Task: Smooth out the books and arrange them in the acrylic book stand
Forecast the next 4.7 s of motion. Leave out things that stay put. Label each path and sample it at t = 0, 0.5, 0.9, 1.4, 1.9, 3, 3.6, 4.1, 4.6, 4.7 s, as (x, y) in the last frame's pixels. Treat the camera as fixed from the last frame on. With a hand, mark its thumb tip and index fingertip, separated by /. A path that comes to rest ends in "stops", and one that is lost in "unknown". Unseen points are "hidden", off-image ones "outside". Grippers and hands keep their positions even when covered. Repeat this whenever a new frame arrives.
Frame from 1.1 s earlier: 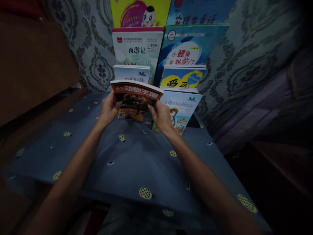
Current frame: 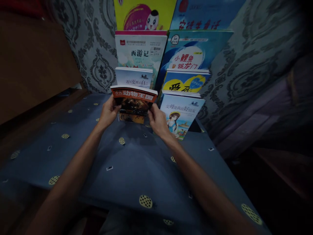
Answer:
right hand: (149, 111)/(145, 109) (148, 109)/(143, 104) (149, 110)/(144, 102) (148, 111)/(144, 101) (147, 110)/(144, 102) (146, 113)/(145, 103) (145, 112)/(144, 101) (144, 115)/(144, 105) stops

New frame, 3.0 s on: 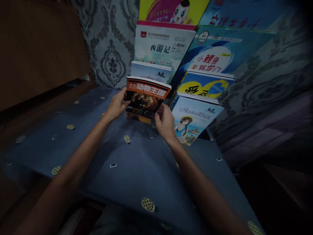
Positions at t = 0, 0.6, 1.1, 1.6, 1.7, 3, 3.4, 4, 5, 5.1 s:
orange and black animal book with a tiger cover: (145, 99) (144, 99) (144, 102) (144, 102) (144, 101) (144, 103) (144, 105) (143, 103) stops
right hand: (156, 114)/(156, 102) (156, 112)/(156, 100) (154, 115)/(154, 104) (154, 115)/(154, 106) (154, 115)/(153, 106) (153, 119)/(152, 113) (150, 114)/(158, 102) (163, 87)/(156, 88) (164, 90)/(164, 83) (165, 89)/(165, 84)

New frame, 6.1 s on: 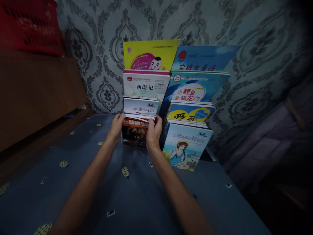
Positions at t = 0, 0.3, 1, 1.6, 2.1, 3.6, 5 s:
right hand: (152, 119)/(152, 115) (152, 118)/(153, 113) (153, 119)/(153, 113) (156, 120)/(151, 116) (155, 121)/(153, 114) (146, 128)/(153, 122) (152, 125)/(155, 115)

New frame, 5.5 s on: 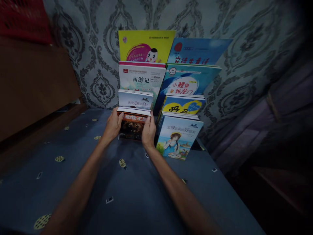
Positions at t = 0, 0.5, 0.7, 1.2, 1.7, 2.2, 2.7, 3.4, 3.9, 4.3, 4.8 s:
left hand: (122, 113)/(122, 109) (120, 110)/(120, 105) (121, 110)/(120, 104) (120, 111)/(121, 107) (120, 113)/(120, 110) (120, 113)/(120, 110) (120, 108)/(120, 107) (120, 108)/(119, 105) (120, 108)/(120, 106) (119, 108)/(121, 108) (128, 112)/(130, 106)
right hand: (149, 117)/(148, 109) (159, 114)/(153, 107) (157, 113)/(152, 106) (154, 114)/(147, 110) (151, 116)/(147, 110) (150, 117)/(147, 110) (150, 116)/(147, 110) (149, 117)/(148, 108) (148, 117)/(148, 106) (138, 116)/(132, 108) (139, 116)/(133, 108)

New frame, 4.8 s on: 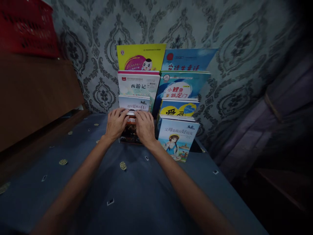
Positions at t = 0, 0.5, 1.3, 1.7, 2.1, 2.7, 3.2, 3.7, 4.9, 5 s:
orange and black animal book with a tiger cover: (130, 130) (130, 129) (135, 130) (135, 130) (136, 130) (136, 131) (132, 131) stops
left hand: (128, 116)/(129, 110) (127, 116)/(128, 111) (127, 115)/(129, 111) (129, 118)/(133, 111) (135, 119)/(134, 112) (129, 120)/(132, 112) (113, 124)/(115, 112) (112, 138)/(111, 135) (105, 104)/(113, 106) (106, 104)/(112, 106)
right hand: (138, 120)/(132, 112) (138, 119)/(132, 111) (152, 122)/(145, 113) (144, 155)/(136, 152) (139, 161)/(133, 161) (141, 161)/(134, 161) (141, 161)/(134, 161) (142, 161)/(134, 162) (156, 144)/(150, 134) (157, 146)/(151, 136)

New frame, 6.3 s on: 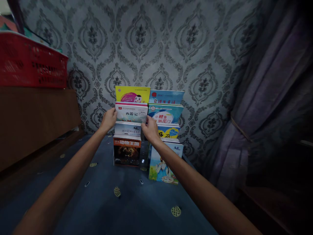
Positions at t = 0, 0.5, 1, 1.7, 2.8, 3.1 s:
left hand: (117, 112)/(119, 112) (116, 113)/(120, 112) (112, 118)/(114, 116) (113, 123)/(115, 121) (117, 141)/(118, 133) (118, 142)/(117, 133)
right hand: (142, 122)/(142, 116) (141, 123)/(142, 115) (141, 129)/(141, 119) (138, 137)/(137, 123) (137, 151)/(139, 137) (135, 151)/(139, 137)

